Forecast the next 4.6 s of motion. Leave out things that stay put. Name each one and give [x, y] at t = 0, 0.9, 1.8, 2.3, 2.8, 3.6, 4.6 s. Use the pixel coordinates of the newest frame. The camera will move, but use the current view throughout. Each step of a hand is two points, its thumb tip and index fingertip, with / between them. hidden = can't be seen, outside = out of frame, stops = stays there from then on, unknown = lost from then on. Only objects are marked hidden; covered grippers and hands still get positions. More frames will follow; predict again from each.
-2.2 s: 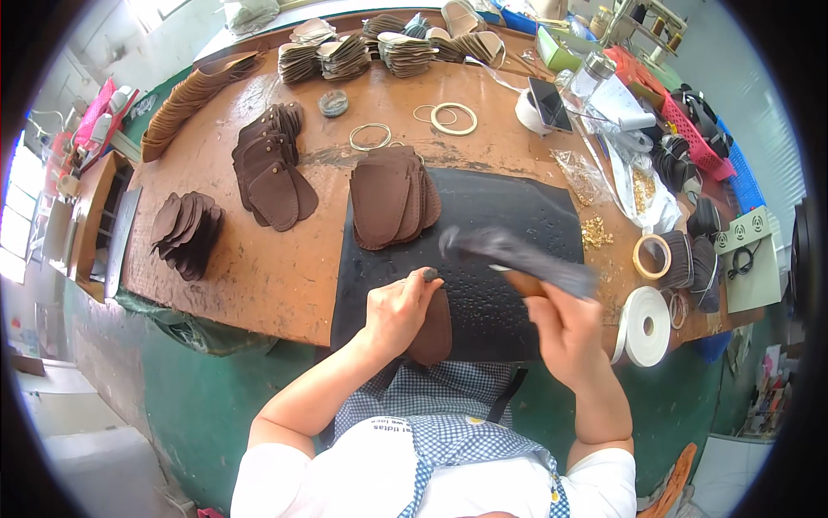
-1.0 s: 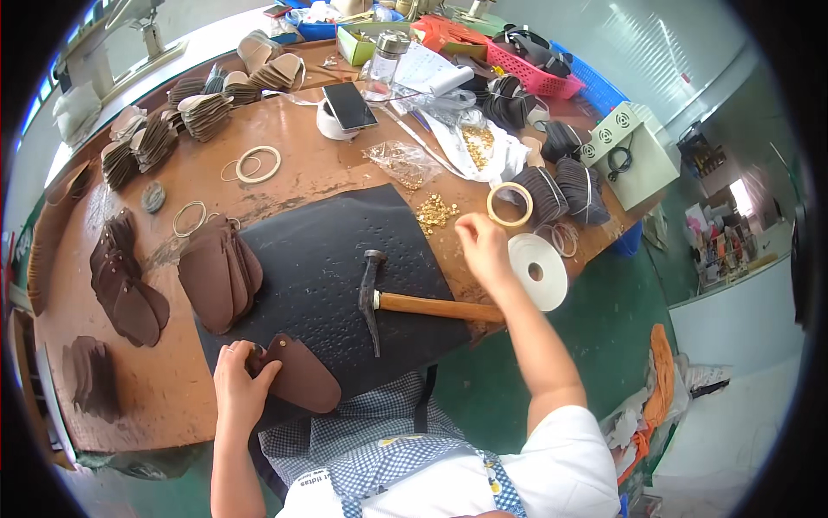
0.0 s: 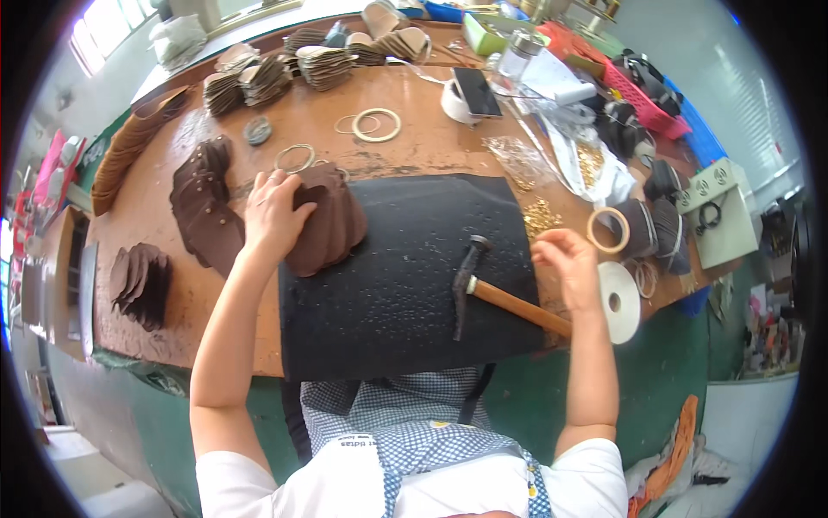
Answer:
metal rivet punch: [224, 254] [360, 332] [352, 321] [352, 315] [356, 317] [355, 315] hidden
brown leather piece: [314, 223] [389, 351] [383, 363] [383, 359] [387, 356] [387, 352] [350, 281]
left hand: [311, 206]/[296, 187] [385, 329]/[388, 316] [379, 329]/[379, 323] [382, 325]/[379, 324] [384, 322]/[382, 328] [384, 325]/[380, 322] [358, 328]/[375, 310]
right hand: [540, 244]/[538, 238] [399, 322]/[403, 311] [393, 326]/[392, 315] [387, 332]/[390, 302] [391, 336]/[395, 288] [393, 328]/[398, 289] [524, 198]/[526, 195]

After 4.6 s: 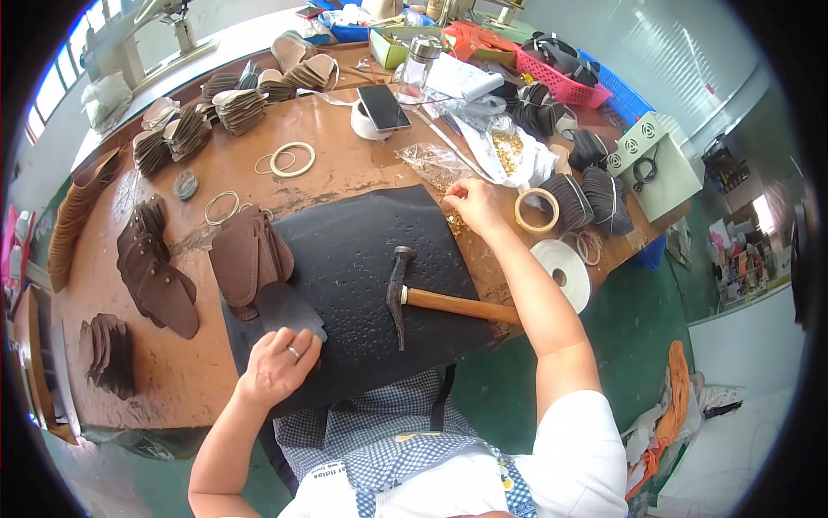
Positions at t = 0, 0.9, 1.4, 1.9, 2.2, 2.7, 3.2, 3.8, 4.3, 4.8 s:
wooden-handled hammer: [437, 302] [437, 302] [437, 302] [437, 302] [437, 302] [431, 297] [420, 309] [370, 336] stops
metal rivet punch: hidden hidden hidden [305, 384] [257, 404] [234, 348] [286, 325] [300, 330] [269, 320] [263, 322]
brown leather piece: [288, 315] [295, 317] [297, 316] [294, 319] [288, 371] [305, 368] stops
small gold stud: hidden hidden hidden hidden [307, 363] [291, 333] stops
left hand: [307, 358]/[317, 338] [318, 378]/[324, 345] [319, 379]/[322, 351] [300, 383]/[302, 357] [257, 366]/[258, 359] [247, 342]/[248, 337] [284, 330]/[284, 320] [301, 337]/[305, 321] [284, 320]/[284, 315] [275, 322]/[276, 316]
right hand: [446, 198]/[448, 195] [334, 332]/[331, 329] [332, 340]/[327, 334] [330, 342]/[331, 331] [381, 306]/[378, 299] [448, 303]/[449, 289] [428, 323]/[437, 319] [384, 347]/[389, 337] stops

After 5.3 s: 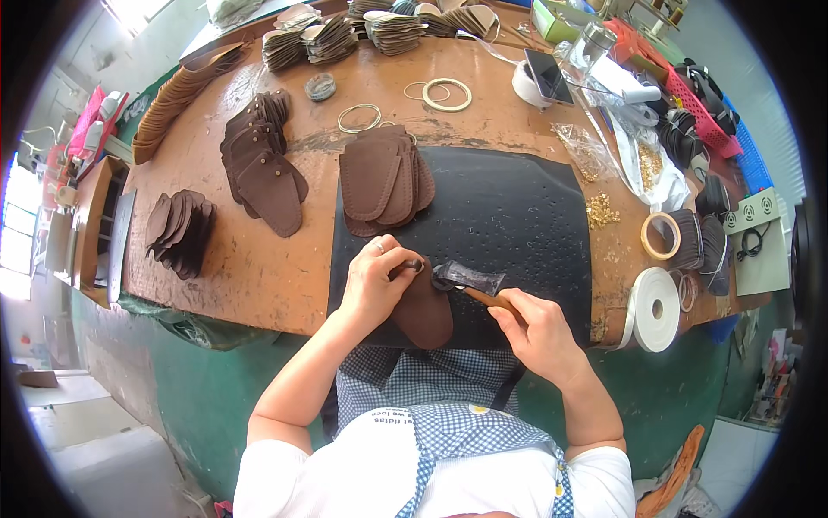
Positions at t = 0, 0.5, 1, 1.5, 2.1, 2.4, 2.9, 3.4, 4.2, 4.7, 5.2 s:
wooden-handled hammer: [484, 295] [481, 297] [483, 296] [484, 297] [484, 295] [505, 270] [602, 282] [545, 279] [556, 294] stops
metal rivet punch: [409, 264] [406, 264] [348, 243] [385, 246] [406, 252] [422, 254] [426, 252] [382, 243] hidden hidden [378, 179]
brown leather piece: [423, 307] [423, 307] [423, 307] [423, 307] [423, 307] [423, 307] [423, 307] [423, 307] [275, 224] [269, 232] [269, 232]
brown leather piece: hidden hidden hidden hidden [374, 176] [374, 176] [374, 176] [374, 176] [374, 176] [376, 179] [395, 188]
left hand: [410, 268]/[416, 258] [413, 272]/[415, 256] [371, 251]/[370, 240] [401, 254]/[399, 245] [416, 260]/[411, 251] [426, 263]/[419, 256] [433, 260]/[419, 255] [387, 248]/[394, 244] [249, 197]/[237, 189] [379, 165]/[366, 138] [392, 181]/[382, 167]
right hand: [494, 312]/[499, 300] [494, 310]/[498, 297] [493, 310]/[498, 299] [494, 312]/[498, 300] [495, 312]/[499, 300] [516, 290]/[513, 263] [568, 313]/[559, 263] [548, 295]/[559, 269] [617, 220]/[618, 219] [617, 222]/[615, 217] [517, 261]/[518, 252]

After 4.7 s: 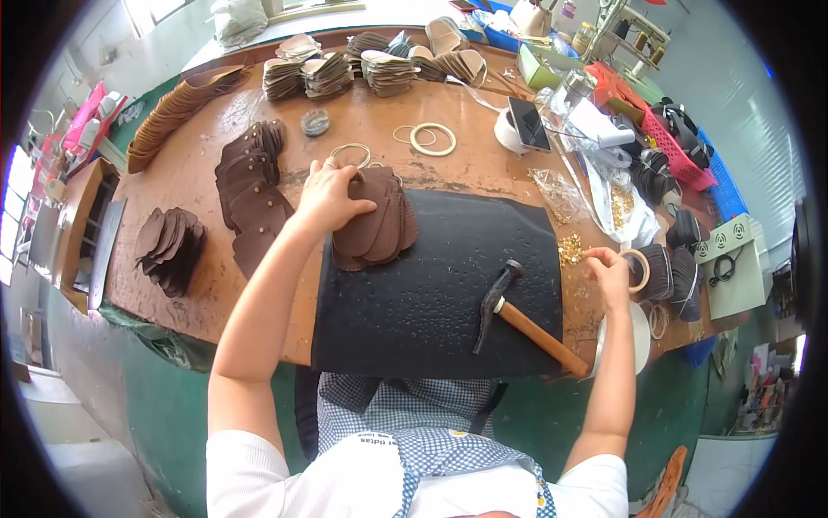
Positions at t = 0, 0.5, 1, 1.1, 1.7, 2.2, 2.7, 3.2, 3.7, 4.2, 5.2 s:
metal rivet punch: hidden [365, 218] [375, 309] [378, 308] [390, 330] [386, 342] [393, 306] [399, 309] stops
brown leather piece: [362, 218] [382, 228] [411, 338] [413, 338] [425, 354] [427, 368] [425, 358] [423, 354] [417, 357] [412, 357] [408, 358]
small gold stud: hidden hidden [442, 310] [432, 314] hidden hidden [431, 322] [430, 327] [429, 333] [424, 333] hidden
left hand: [365, 204]/[354, 177] [377, 220]/[369, 207] [405, 311]/[407, 300] [407, 310]/[408, 300] [415, 328]/[415, 318] [417, 342]/[412, 332] [423, 320]/[420, 318] [426, 326]/[422, 321] [426, 339]/[418, 330] [420, 334]/[414, 329] [416, 331]/[414, 327]
right hand: [587, 259]/[586, 254] [491, 297]/[492, 289] [450, 313]/[450, 307] [442, 316]/[442, 309] [429, 324]/[437, 309] [429, 344]/[433, 334] [438, 325]/[441, 303] [436, 328]/[439, 304] [433, 332]/[436, 312] [427, 336]/[429, 317] [426, 335]/[429, 309]

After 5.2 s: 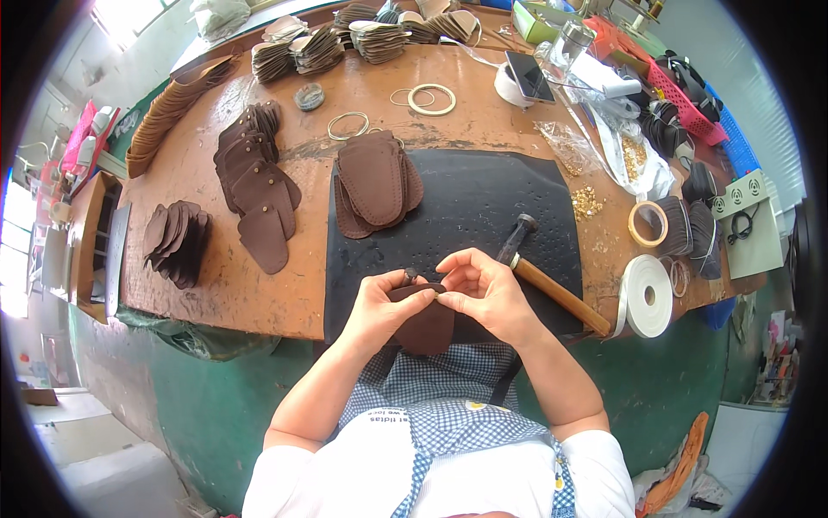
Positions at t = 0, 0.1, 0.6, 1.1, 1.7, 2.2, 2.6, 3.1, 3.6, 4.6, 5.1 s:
wooden-handled hammer: [542, 281] [542, 281] [542, 281] [542, 281] [542, 281] [542, 281] [542, 281] [542, 281] [542, 281] [541, 270] [509, 286]
metal rivet punch: [410, 276] [412, 277] [414, 278] [393, 265] hidden hidden hidden hidden hidden [339, 276] [383, 243]
brown leather piece: [423, 322] [427, 322] [436, 323] [433, 284] [406, 260] [409, 257] [411, 257] [411, 257] [415, 257] [424, 291] [424, 291]
left hand: [431, 294]/[429, 291] [432, 293]/[430, 290] [443, 291]/[438, 292] [418, 267]/[415, 262] [402, 317]/[431, 293] [414, 323]/[435, 289] [420, 324]/[437, 294] [421, 325]/[436, 296] [409, 323]/[417, 295] [350, 268]/[355, 258] [400, 247]/[398, 237]
right hand: [441, 298]/[442, 270] [442, 296]/[445, 267] [447, 298]/[451, 260] [483, 276]/[488, 251] [585, 193]/[587, 195] [538, 208]/[535, 203] [450, 282]/[446, 279] [444, 287]/[442, 278] [449, 284]/[448, 275] [546, 286]/[554, 272] [512, 295]/[515, 285]

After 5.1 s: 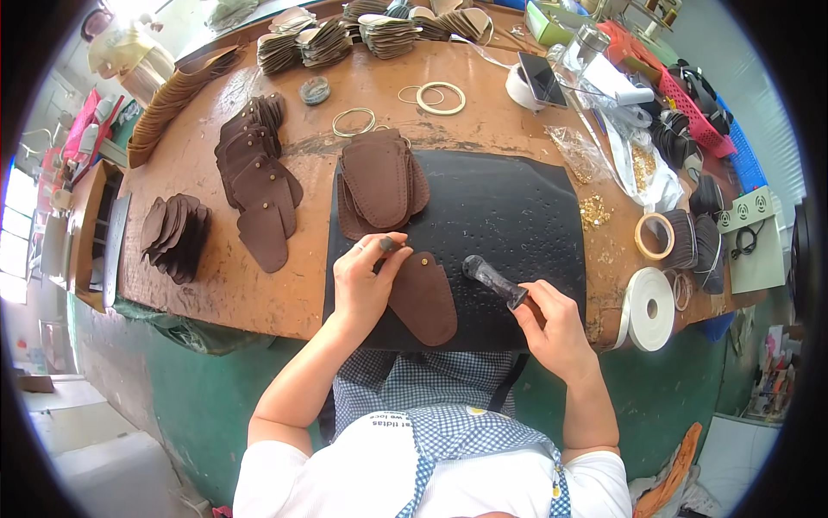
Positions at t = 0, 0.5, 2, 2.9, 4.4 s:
wooden-handled hammer: [512, 295] [513, 293] [553, 282] [554, 296] [554, 296]
metal rivet punch: [386, 246] [404, 243] [390, 243] hidden [388, 302]
brown leather piece: [378, 179] [378, 179] [378, 179] [378, 179] [424, 324]
left hand: [403, 250]/[402, 240] [419, 253]/[417, 247] [397, 248]/[400, 241] [292, 173]/[286, 171] [418, 300]/[422, 284]
right hand: [515, 306]/[518, 295] [518, 306]/[519, 296] [556, 299]/[569, 271] [598, 231]/[599, 232] [435, 295]/[438, 289]

